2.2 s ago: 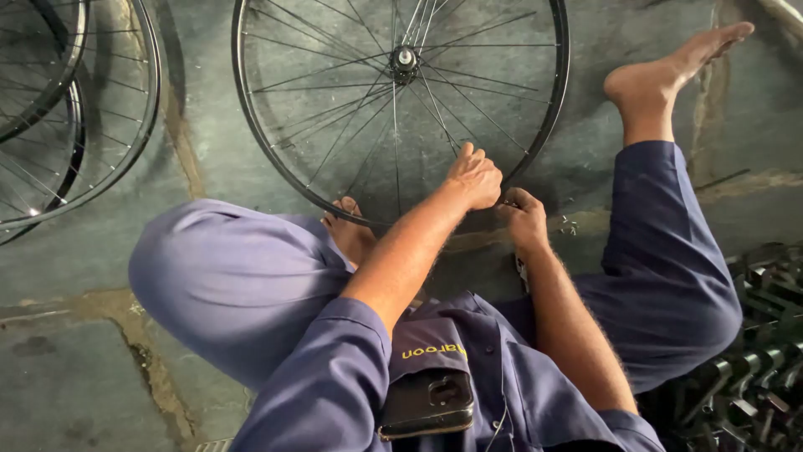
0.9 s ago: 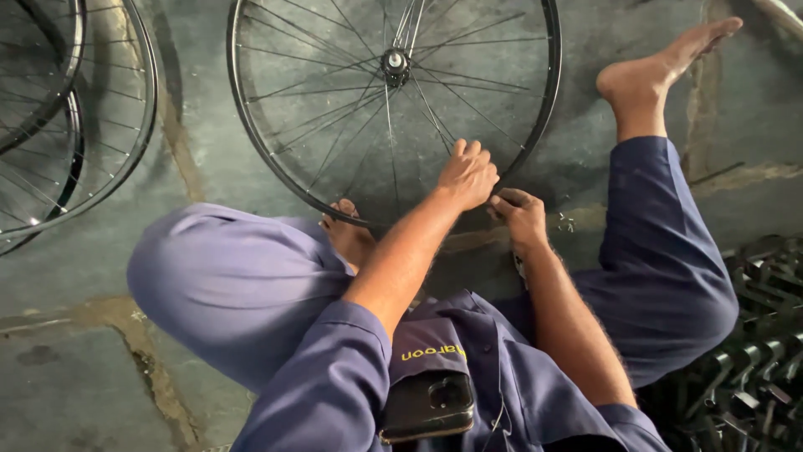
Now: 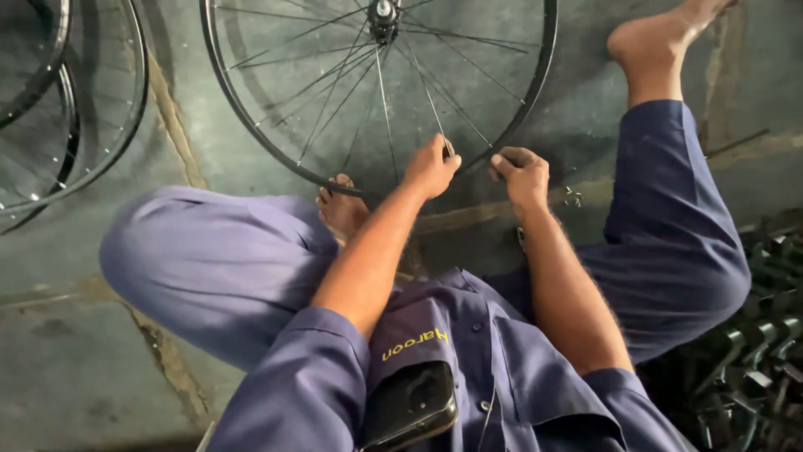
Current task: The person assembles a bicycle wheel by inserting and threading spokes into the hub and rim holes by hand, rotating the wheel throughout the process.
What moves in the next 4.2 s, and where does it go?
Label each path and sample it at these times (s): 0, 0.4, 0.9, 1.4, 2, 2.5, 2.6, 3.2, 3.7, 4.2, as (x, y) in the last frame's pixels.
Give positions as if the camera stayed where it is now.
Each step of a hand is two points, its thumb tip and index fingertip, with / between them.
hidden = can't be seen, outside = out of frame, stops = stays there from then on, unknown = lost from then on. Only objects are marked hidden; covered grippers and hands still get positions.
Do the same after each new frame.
black spoked bicycle wheel: (383, 15) (396, 6) (397, 15) (397, 16) (396, 21) (387, 13) (385, 22) (385, 46) stops
left hand: (458, 157)/(446, 152) (492, 139)/(480, 130) (495, 138)/(483, 130) (493, 138)/(482, 131) (492, 140)/(481, 133) (493, 143)/(500, 132) (486, 151)/(496, 139) (488, 172)/(491, 150) (472, 161)/(483, 146) (470, 159)/(480, 147)
right hand: (494, 158)/(496, 156) (503, 166)/(505, 160) (500, 163)/(499, 153) (493, 166)/(495, 160) (495, 163)/(502, 154) (493, 162)/(491, 163) (489, 163)/(491, 173) (485, 178)/(497, 170) (476, 179)/(477, 175) (474, 178)/(474, 173)

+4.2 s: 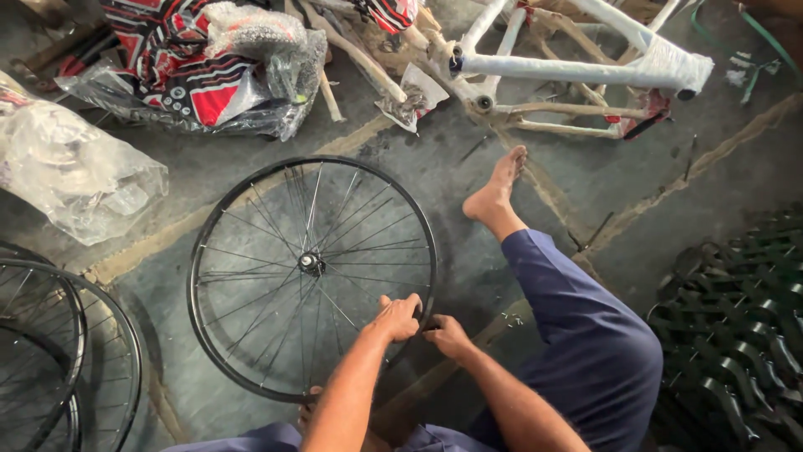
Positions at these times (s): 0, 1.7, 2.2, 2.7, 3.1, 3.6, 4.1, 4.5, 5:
black spoked bicycle wheel: (311, 267) (352, 311) (348, 322) (353, 289) (340, 281) (355, 283) (361, 292) (329, 271) (331, 289)
left hand: (411, 321)/(416, 309) (329, 233)/(315, 213) (343, 218)/(311, 211) (371, 270)/(341, 226) (345, 331)/(325, 293) (349, 295)/(342, 284) (341, 299)/(340, 287) (315, 266)/(321, 270) (315, 270)/(314, 267)
right hand: (425, 336)/(424, 331) (396, 369)/(365, 362) (439, 275)/(439, 290) (382, 336)/(369, 294) (358, 317)/(366, 303) (378, 306)/(390, 297) (378, 322)/(391, 325) (387, 318)/(407, 318) (392, 341)/(405, 337)

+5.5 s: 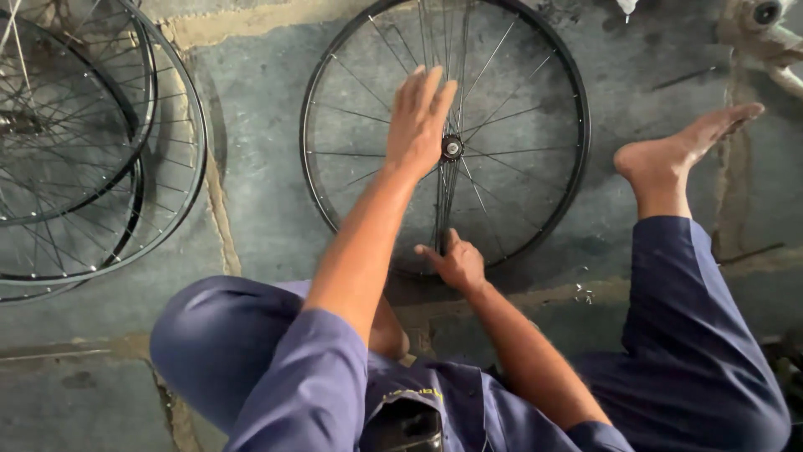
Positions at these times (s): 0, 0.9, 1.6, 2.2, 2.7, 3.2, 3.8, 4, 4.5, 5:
black spoked bicycle wheel: (449, 144) (455, 140) (457, 138) (456, 133) (449, 101) stops
left hand: (433, 116)/(446, 89) (460, 197)/(440, 180) (451, 179)/(443, 166) (427, 174)/(415, 153) (472, 179)/(474, 186) (478, 173)/(467, 173) (475, 174)/(464, 173) (476, 177)/(466, 174) (477, 177)/(461, 170) (502, 216)/(491, 210)
right hand: (421, 249)/(450, 238) (464, 169)/(467, 170) (483, 172)/(502, 148) (465, 208)/(466, 211) (472, 245)/(481, 241) (524, 213)/(523, 211) (534, 214)/(536, 209) (525, 213)/(525, 214) (522, 215)/(521, 215) (541, 203)/(539, 201)

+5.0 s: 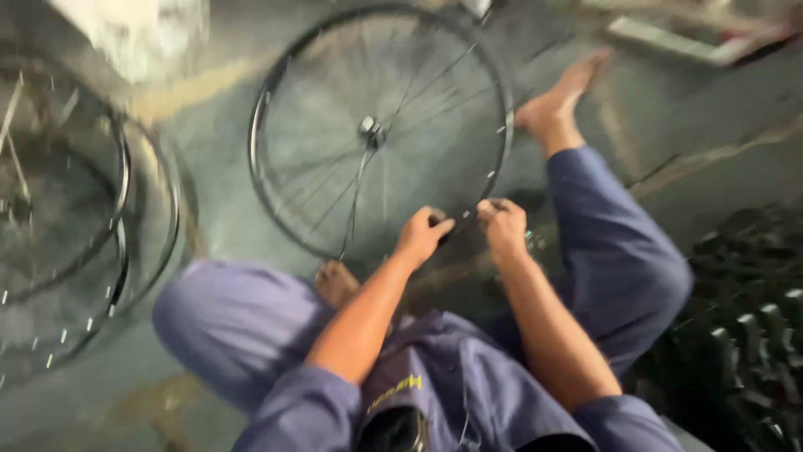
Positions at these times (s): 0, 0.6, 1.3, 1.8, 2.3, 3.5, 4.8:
black spoked bicycle wheel: (376, 133) (408, 57) (386, 99) (381, 120) (355, 141) (330, 101) (323, 102)
left hand: (450, 221)/(441, 220) (468, 131)/(471, 127) (466, 174)/(464, 172) (437, 184)/(436, 182) (412, 209)/(413, 186) (394, 182)/(395, 167) (404, 186)/(405, 179)
right hand: (480, 203)/(479, 203) (550, 190)/(544, 179) (485, 219)/(483, 206) (459, 224)/(471, 197) (430, 228)/(439, 184) (474, 174)/(468, 175) (441, 34)/(445, 57)

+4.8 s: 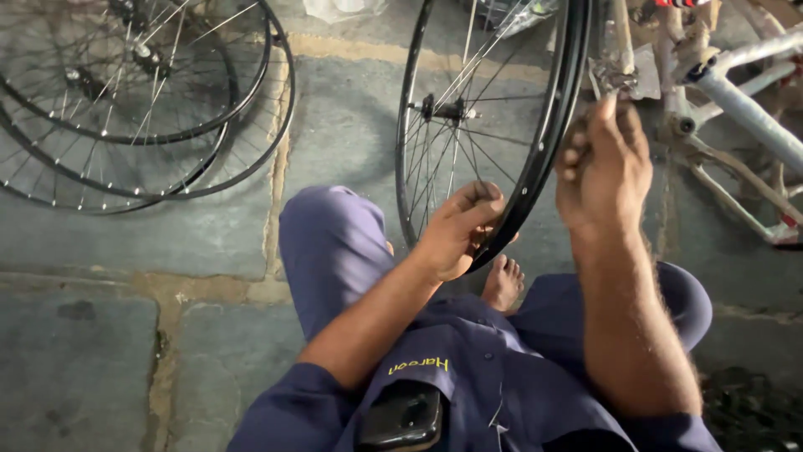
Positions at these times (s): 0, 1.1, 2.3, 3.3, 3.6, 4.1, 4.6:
black spoked bicycle wheel: (470, 110) (471, 118) (464, 118) (448, 110) (446, 108) (447, 103) (457, 99)
left hand: (499, 199)/(499, 195) (511, 193)/(511, 185) (505, 198)/(507, 182) (515, 187)/(513, 174) (513, 178)/(511, 171) (486, 155)/(476, 159) (419, 152)/(413, 145)
right hand: (603, 106)/(595, 121) (524, 219)/(535, 205) (551, 167)/(569, 156) (536, 118)/(568, 129) (529, 112)/(564, 120) (539, 88)/(573, 92) (552, 70)/(585, 67)

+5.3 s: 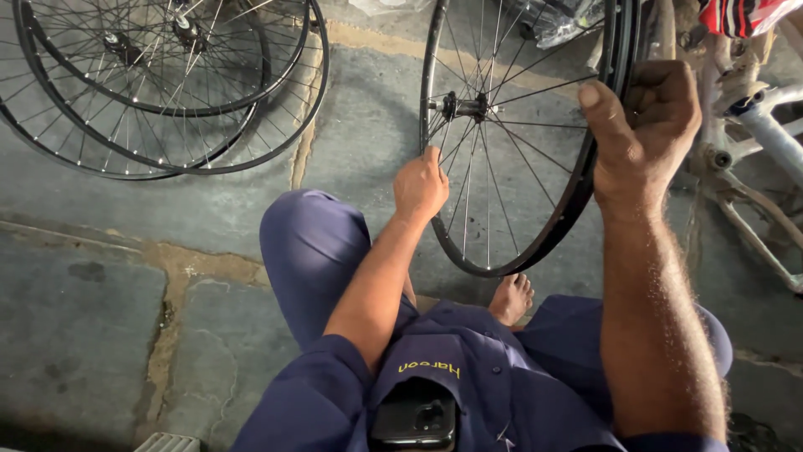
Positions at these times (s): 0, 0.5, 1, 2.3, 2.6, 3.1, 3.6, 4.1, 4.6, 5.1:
black spoked bicycle wheel: (494, 108) (496, 107) (497, 107) (508, 117) (504, 117) (506, 117) (504, 119) (499, 119) (498, 135) (502, 137)
left hand: (440, 170)/(436, 159) (439, 176)/(434, 161) (503, 195)/(492, 172) (541, 186)/(534, 183) (539, 185)/(535, 183) (541, 192)/(534, 192) (536, 203)/(534, 189) (538, 199)/(534, 189) (542, 202)/(540, 195) (529, 212)/(521, 194)
right hand: (591, 92)/(624, 94) (597, 89)/(630, 89) (602, 82)/(633, 89) (575, 252)/(574, 246) (565, 228)/(575, 214) (559, 219)/(585, 204) (567, 223)/(571, 226) (516, 274)/(509, 268) (576, 226)/(557, 250) (602, 86)/(607, 95)

